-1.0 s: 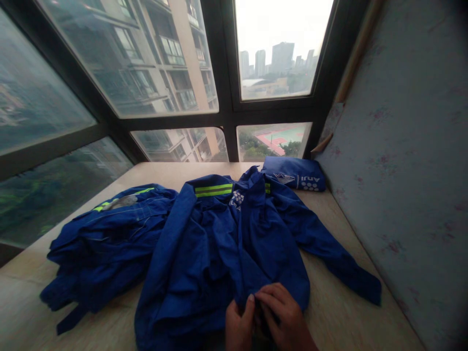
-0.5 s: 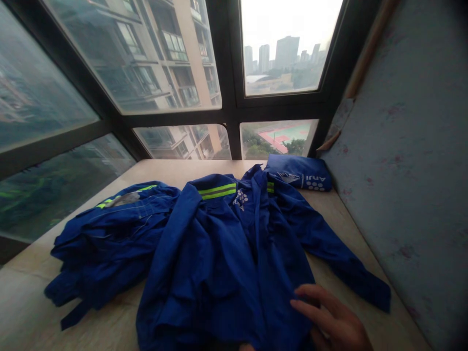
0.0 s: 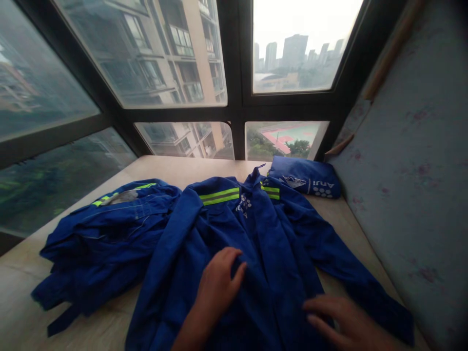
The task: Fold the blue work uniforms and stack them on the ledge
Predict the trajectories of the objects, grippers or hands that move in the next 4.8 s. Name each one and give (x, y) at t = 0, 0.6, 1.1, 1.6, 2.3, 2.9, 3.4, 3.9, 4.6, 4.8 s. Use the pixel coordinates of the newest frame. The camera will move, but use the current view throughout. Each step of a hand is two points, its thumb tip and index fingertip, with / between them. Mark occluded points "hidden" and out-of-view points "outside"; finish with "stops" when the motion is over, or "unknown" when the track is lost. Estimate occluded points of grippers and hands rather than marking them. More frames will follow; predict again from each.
blue work jacket with reflective stripes: (238, 268) (242, 278) (248, 277) (247, 271) (248, 265) stops
left hand: (243, 267)/(244, 257) (188, 290)/(196, 272) (239, 233)/(235, 225) (211, 193)/(213, 193) (242, 209)/(242, 204) (247, 193)/(246, 192) (249, 206)/(250, 202) stops

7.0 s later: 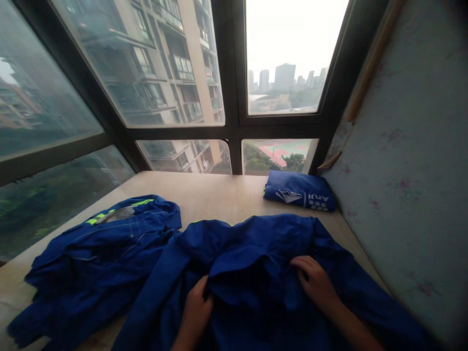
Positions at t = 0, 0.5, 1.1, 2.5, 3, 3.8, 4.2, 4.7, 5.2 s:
blue work jacket with reflective stripes: (252, 297) (248, 302) (252, 310) (249, 309) (250, 311) (251, 273) (251, 270) (247, 266) (251, 308)
left hand: (214, 284)/(218, 277) (218, 273)/(216, 266) (215, 266)/(215, 262) (210, 256)/(208, 242) (217, 267)/(214, 248) (224, 209)/(223, 195) (222, 216)/(221, 216) (207, 195)/(209, 192) (204, 262)/(210, 264)
right hand: (299, 266)/(290, 266) (276, 276)/(273, 274) (292, 259)/(290, 260) (295, 250)/(287, 247) (295, 268)/(289, 261) (269, 198)/(265, 192) (273, 210)/(272, 210) (282, 192)/(287, 189) (298, 257)/(291, 258)

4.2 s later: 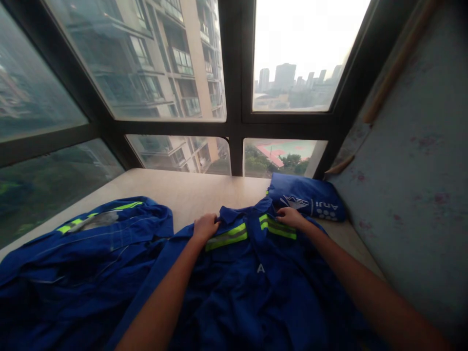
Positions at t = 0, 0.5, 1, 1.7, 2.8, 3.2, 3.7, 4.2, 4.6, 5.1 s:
blue work jacket with reflective stripes: (252, 288) (251, 287) (252, 320) (251, 326) (253, 338) stops
left hand: (220, 222)/(219, 222) (205, 203)/(207, 199) (198, 285)/(205, 289) (190, 282)/(205, 274) (224, 321)/(225, 317) (213, 313)/(216, 293) (215, 290)/(218, 275) (259, 322)/(261, 301) (251, 307)/(254, 302) (208, 301)/(215, 293)
right hand: (277, 217)/(277, 217) (293, 201)/(299, 197) (311, 279)/(301, 279) (330, 292)/(303, 284) (305, 333)/(305, 334) (305, 296)/(298, 283) (298, 288)/(295, 290) (304, 328)/(297, 325) (305, 338)/(307, 350) (315, 310)/(301, 288)

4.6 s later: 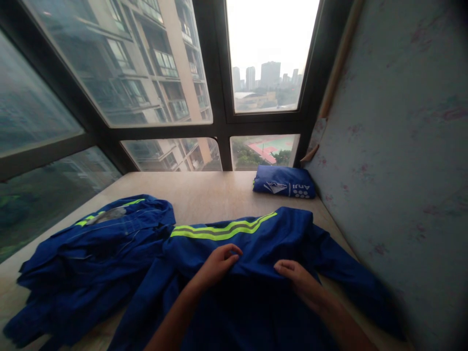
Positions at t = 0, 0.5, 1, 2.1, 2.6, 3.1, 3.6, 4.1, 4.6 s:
blue work jacket with reflective stripes: (247, 288) (246, 289) (244, 290) (243, 245) (239, 234) (239, 244) (239, 244) (238, 252) (241, 250)
left hand: (239, 257)/(242, 256) (207, 257)/(213, 254) (195, 272)/(204, 271) (139, 132)/(135, 146) (176, 161)/(176, 164) (205, 216)/(206, 209) (154, 273)/(159, 258) (167, 274)/(160, 262) (96, 280)/(95, 271)
right hand: (275, 267)/(278, 277) (283, 252)/(275, 242) (284, 249)/(274, 248) (303, 101)/(298, 105) (260, 142)/(260, 143) (256, 187)/(254, 182) (293, 263)/(294, 250) (298, 264)/(294, 254) (307, 241)/(305, 230)

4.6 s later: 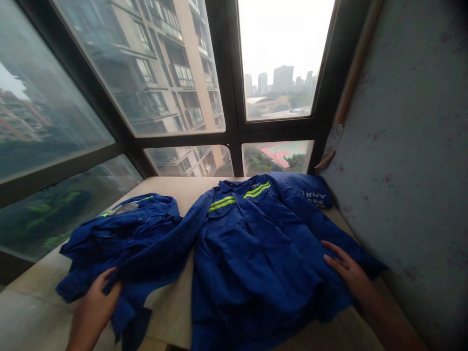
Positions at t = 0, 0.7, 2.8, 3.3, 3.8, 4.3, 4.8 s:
blue work jacket with reflective stripes: (252, 258) (253, 264) (206, 165) (239, 258) (241, 262) (241, 257) (241, 253)
left hand: (121, 277)/(120, 269) (212, 335)/(223, 310) (60, 213)/(80, 196) unknown
right hand: (323, 256)/(321, 243) (327, 311)/(314, 279) (344, 111)/(332, 107) (367, 313)/(349, 296) (335, 299)/(326, 289) (251, 292)/(244, 271) (253, 286)/(248, 270)

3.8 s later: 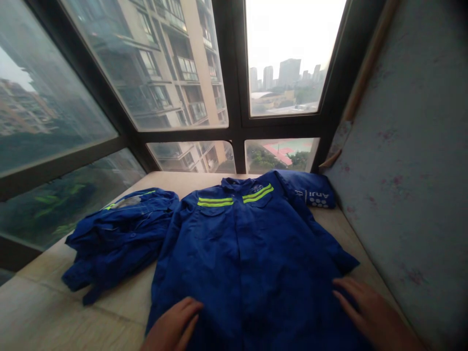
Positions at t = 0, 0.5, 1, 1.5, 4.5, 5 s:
blue work jacket with reflective stripes: (240, 258) (240, 254) (241, 250) (241, 247) (233, 249) (236, 248)
left hand: (201, 311)/(213, 301) (233, 267)/(238, 250) (235, 260)/(240, 248) (240, 230)/(244, 219) unknown
right hand: (334, 299)/(325, 289) (249, 288)/(243, 267) (252, 282)/(247, 267) (247, 291)/(237, 277) (295, 200)/(289, 203) (317, 259)/(312, 258)

